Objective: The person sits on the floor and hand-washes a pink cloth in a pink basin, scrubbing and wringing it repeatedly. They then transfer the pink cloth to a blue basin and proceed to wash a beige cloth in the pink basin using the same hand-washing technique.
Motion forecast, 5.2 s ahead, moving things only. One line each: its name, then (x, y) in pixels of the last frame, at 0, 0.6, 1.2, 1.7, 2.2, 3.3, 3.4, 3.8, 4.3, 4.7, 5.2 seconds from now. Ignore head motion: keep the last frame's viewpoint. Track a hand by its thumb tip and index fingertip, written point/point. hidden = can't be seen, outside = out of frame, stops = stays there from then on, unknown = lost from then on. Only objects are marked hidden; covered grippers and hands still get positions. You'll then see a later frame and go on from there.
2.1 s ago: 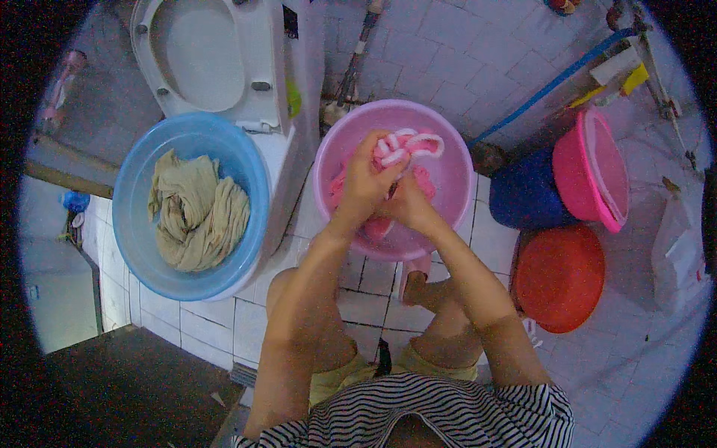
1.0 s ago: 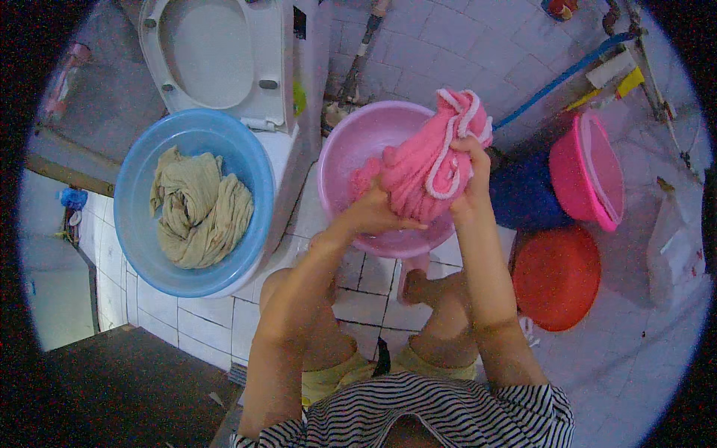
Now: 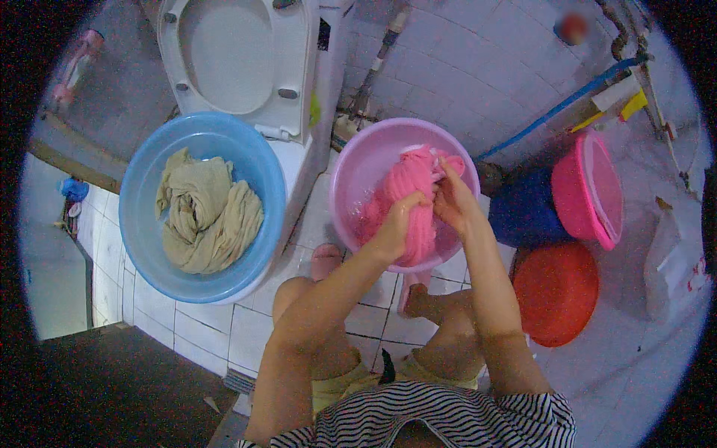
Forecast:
pink towel with white trim: (410, 199) (388, 190) (388, 192) (389, 190) (418, 193) (445, 173) (443, 174) (402, 191) (433, 182) (448, 189) (434, 196)
left hand: (422, 200)/(431, 203) (355, 155)/(369, 155) (351, 154)/(374, 146) (357, 149)/(377, 144) (396, 171)/(410, 175) (391, 173)/(453, 193) (386, 168)/(448, 180) (376, 164)/(415, 162) (408, 179)/(427, 203) (410, 221)/(399, 173) (411, 217)/(388, 178)
right hand: (441, 164)/(424, 169) (384, 237)/(415, 170) (394, 223)/(401, 186) (392, 210)/(397, 180) (444, 180)/(445, 154) (468, 177)/(474, 136) (462, 181)/(469, 138) (409, 223)/(421, 170) (452, 193)/(461, 150) (480, 202)/(487, 140) (468, 194)/(465, 155)

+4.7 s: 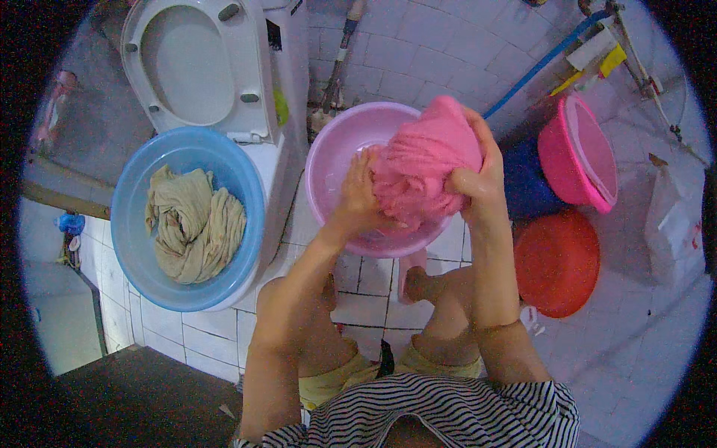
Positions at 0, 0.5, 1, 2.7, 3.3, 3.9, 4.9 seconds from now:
pink towel with white trim: (423, 166) (413, 176) (373, 194) (373, 195) (392, 193) (372, 191) (385, 205)
left hand: (394, 204)/(375, 157) (393, 200)/(366, 164) (380, 225)/(365, 174) (364, 190)/(361, 161) (370, 171)/(372, 165) (361, 189)/(361, 166) (376, 213)/(378, 177)
right hand: (450, 173)/(453, 109) (445, 169)/(438, 129) (386, 195)/(390, 161) (372, 195)/(380, 163) (411, 171)/(409, 157) (371, 208)/(373, 170) (391, 234)/(391, 189)

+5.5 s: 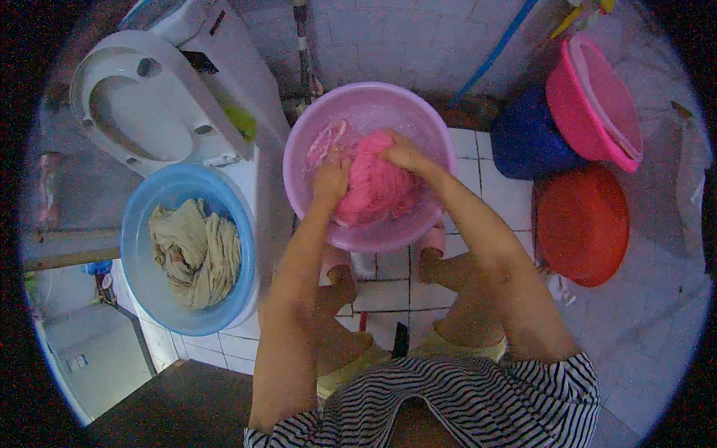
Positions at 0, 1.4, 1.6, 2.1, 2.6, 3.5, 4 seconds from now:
pink towel with white trim: (372, 179) (370, 138) (381, 145) (361, 187) (367, 187) (364, 195) (366, 193)
left hand: (349, 166)/(339, 148) (358, 178)/(301, 104) (381, 191)/(325, 106) (389, 197)/(380, 169) (375, 195)/(384, 182) (391, 160)/(377, 146) (381, 179)/(362, 148)
right hand: (379, 157)/(376, 137) (369, 76)/(377, 22) (383, 127)/(385, 80) (360, 178)/(357, 132) (362, 152)/(342, 138) (339, 137)/(340, 119) (345, 136)/(351, 127)

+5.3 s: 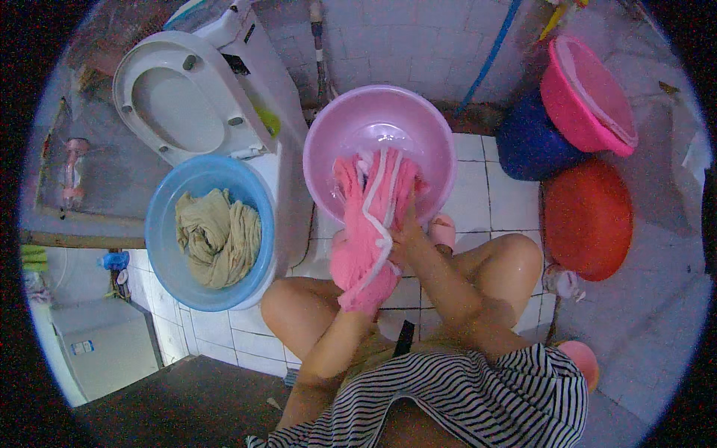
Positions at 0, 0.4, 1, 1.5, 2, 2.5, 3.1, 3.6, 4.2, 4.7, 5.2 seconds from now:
pink towel with white trim: (370, 224) (384, 198) (377, 203) (356, 212) (367, 224) (386, 194) (380, 191) (370, 171) (362, 165) (366, 166) (371, 170)
left hand: (361, 230)/(377, 232) (389, 218)/(395, 220) (382, 195)/(384, 191) (339, 193)/(367, 202) (346, 227)/(391, 220) (398, 211)/(398, 201) (377, 200)/(387, 199) (345, 212)/(375, 226) (323, 212)/(349, 197) (316, 184)/(302, 177) (423, 233)/(438, 222)
right hand: (391, 196)/(371, 200) (386, 167)/(371, 169) (357, 191)/(357, 186) (398, 155)/(376, 181) (392, 183)/(367, 193) (377, 171)/(373, 168) (375, 160)/(368, 155) (371, 144)/(361, 140) (364, 163)/(357, 148) (376, 142)/(364, 140) (358, 159)/(354, 164)

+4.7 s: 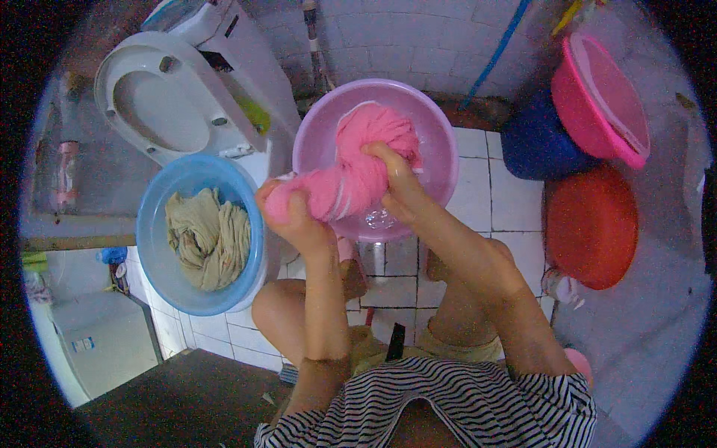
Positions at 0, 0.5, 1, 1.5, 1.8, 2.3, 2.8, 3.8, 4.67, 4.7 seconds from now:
pink towel with white trim: (356, 170) (363, 173) (360, 174) (369, 176) (376, 171) (354, 186) (349, 213) (356, 225) (379, 189) (379, 188)
left hand: (300, 191)/(286, 183) (416, 243)/(434, 233) (412, 247)/(419, 240) (406, 255)/(425, 246) (404, 180)/(404, 133) (313, 166)/(307, 166) (337, 187)/(340, 183) (360, 218)/(380, 211) (392, 188)/(410, 191) (390, 190)/(409, 193)
right hand: (367, 144)/(355, 140) (349, 160)/(346, 163) (348, 191)/(360, 167) (355, 183)/(364, 176) (364, 191)/(353, 184) (349, 182)/(349, 165) (354, 215)/(354, 212) (373, 158)/(347, 172) (343, 160)/(353, 149) (344, 161)/(354, 148)

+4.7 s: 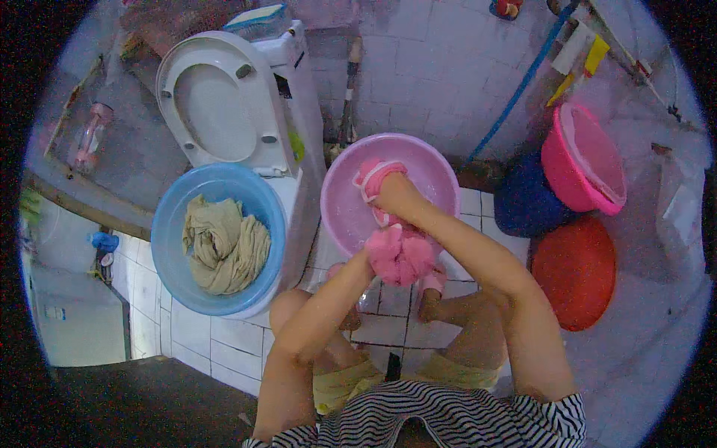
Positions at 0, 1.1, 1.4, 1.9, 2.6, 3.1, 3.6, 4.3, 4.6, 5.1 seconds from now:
pink towel with white trim: (394, 226) (370, 243) (362, 248) (335, 235) (369, 242) (371, 249) (382, 248) (389, 252) (382, 254) (380, 276)
right hand: (367, 200)/(375, 190) (407, 174)/(399, 190) (411, 190)/(400, 175) (376, 231)/(365, 214) (401, 179)/(389, 174) (385, 183)/(372, 185) (404, 192)/(375, 200) (373, 206)/(376, 192) (377, 210)/(374, 192) (390, 244)/(386, 212)

